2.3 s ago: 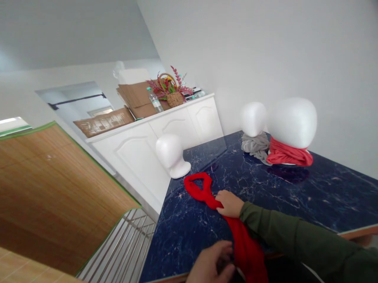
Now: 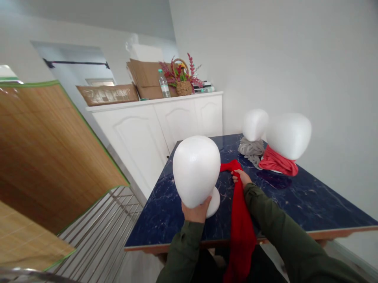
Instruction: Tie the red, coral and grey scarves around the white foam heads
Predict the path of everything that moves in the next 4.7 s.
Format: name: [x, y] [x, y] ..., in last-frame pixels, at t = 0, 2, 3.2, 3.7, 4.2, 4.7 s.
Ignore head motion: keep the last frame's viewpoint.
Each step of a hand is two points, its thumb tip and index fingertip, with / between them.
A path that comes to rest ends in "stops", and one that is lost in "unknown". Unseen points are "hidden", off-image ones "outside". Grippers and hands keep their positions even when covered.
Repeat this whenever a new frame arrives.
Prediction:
red scarf: [239, 190] [214, 249] [225, 200] [207, 229] [201, 225] [202, 226]
right hand: [234, 170]/[234, 171] [303, 226]/[267, 185] [236, 199]/[235, 197] [208, 222]/[211, 233] [207, 233]/[210, 217] [217, 237]/[212, 232]

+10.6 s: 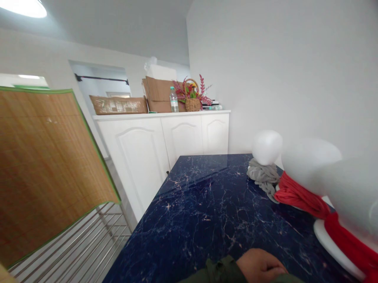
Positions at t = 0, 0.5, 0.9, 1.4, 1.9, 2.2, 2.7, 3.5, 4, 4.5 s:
red scarf: [354, 248] [354, 248] outside outside outside outside [219, 221] [217, 234] [220, 222] [211, 208]
white foam head: [357, 200] [357, 200] outside outside outside outside [228, 174] [225, 178] stops
left hand: [284, 274]/[292, 280] [282, 271]/[291, 281] [290, 275]/outside [291, 274]/[292, 281] [290, 280]/[290, 274] [285, 278]/[266, 231] [210, 205]/[210, 202] [218, 211]/[217, 212] [208, 203]/[208, 205] [173, 197]/[175, 195]

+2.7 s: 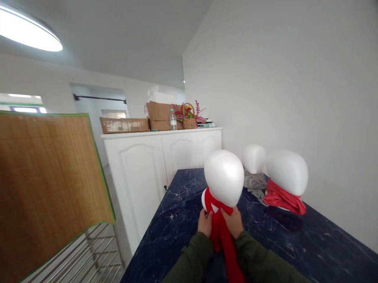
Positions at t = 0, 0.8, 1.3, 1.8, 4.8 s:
red scarf: [219, 222] [217, 233] [218, 224] [209, 213] [188, 221]
left hand: [211, 210]/[211, 208] [218, 213]/[217, 215] [209, 208]/[209, 210] [177, 206]/[179, 204] [197, 182]/[195, 179]
right hand: [222, 208]/[223, 202] [220, 228]/[215, 227] [228, 208]/[229, 212] [247, 197]/[243, 196] [192, 249]/[187, 233]

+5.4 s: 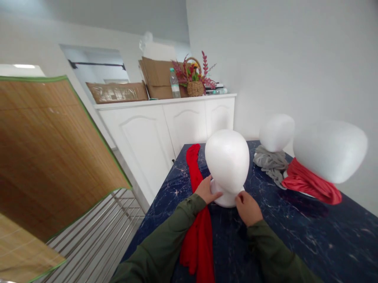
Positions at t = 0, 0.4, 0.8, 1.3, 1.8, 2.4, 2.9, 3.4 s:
white foam head: [227, 165] [223, 161] [158, 146] [173, 147] stops
white foam head: [330, 153] [330, 153] [330, 153] [330, 153] [330, 153] [330, 153] [332, 159] [336, 168]
coral scarf: [310, 184] [310, 184] [310, 184] [310, 184] [310, 184] [310, 184] [297, 188] [284, 193]
left hand: [221, 194]/[215, 176] [227, 190]/[217, 171] [178, 164]/[166, 162] [180, 166]/[169, 161] [183, 175]/[170, 168] [182, 189]/[177, 182] [181, 191]/[176, 183] [211, 202]/[210, 190]

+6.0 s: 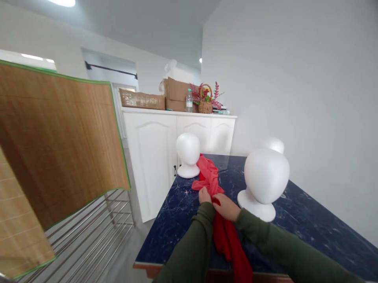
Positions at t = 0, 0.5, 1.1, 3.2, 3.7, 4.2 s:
white foam head: [265, 181] [265, 181] [261, 176] [187, 164] stops
white foam head: [274, 145] [274, 145] [274, 145] [272, 150] [273, 153] [260, 166]
grey scarf: [291, 172] [291, 172] [291, 172] [265, 168] [267, 171] [268, 195]
left hand: [206, 186]/[207, 185] [226, 193]/[226, 188] [260, 208]/[248, 188] [254, 220]/[254, 209] [253, 214]/[253, 203] [253, 211]/[251, 197]
right hand: [214, 202]/[211, 198] [289, 217]/[295, 212] [269, 200]/[263, 195] [267, 169]/[274, 168] [275, 175]/[276, 174] [266, 197]/[265, 193]

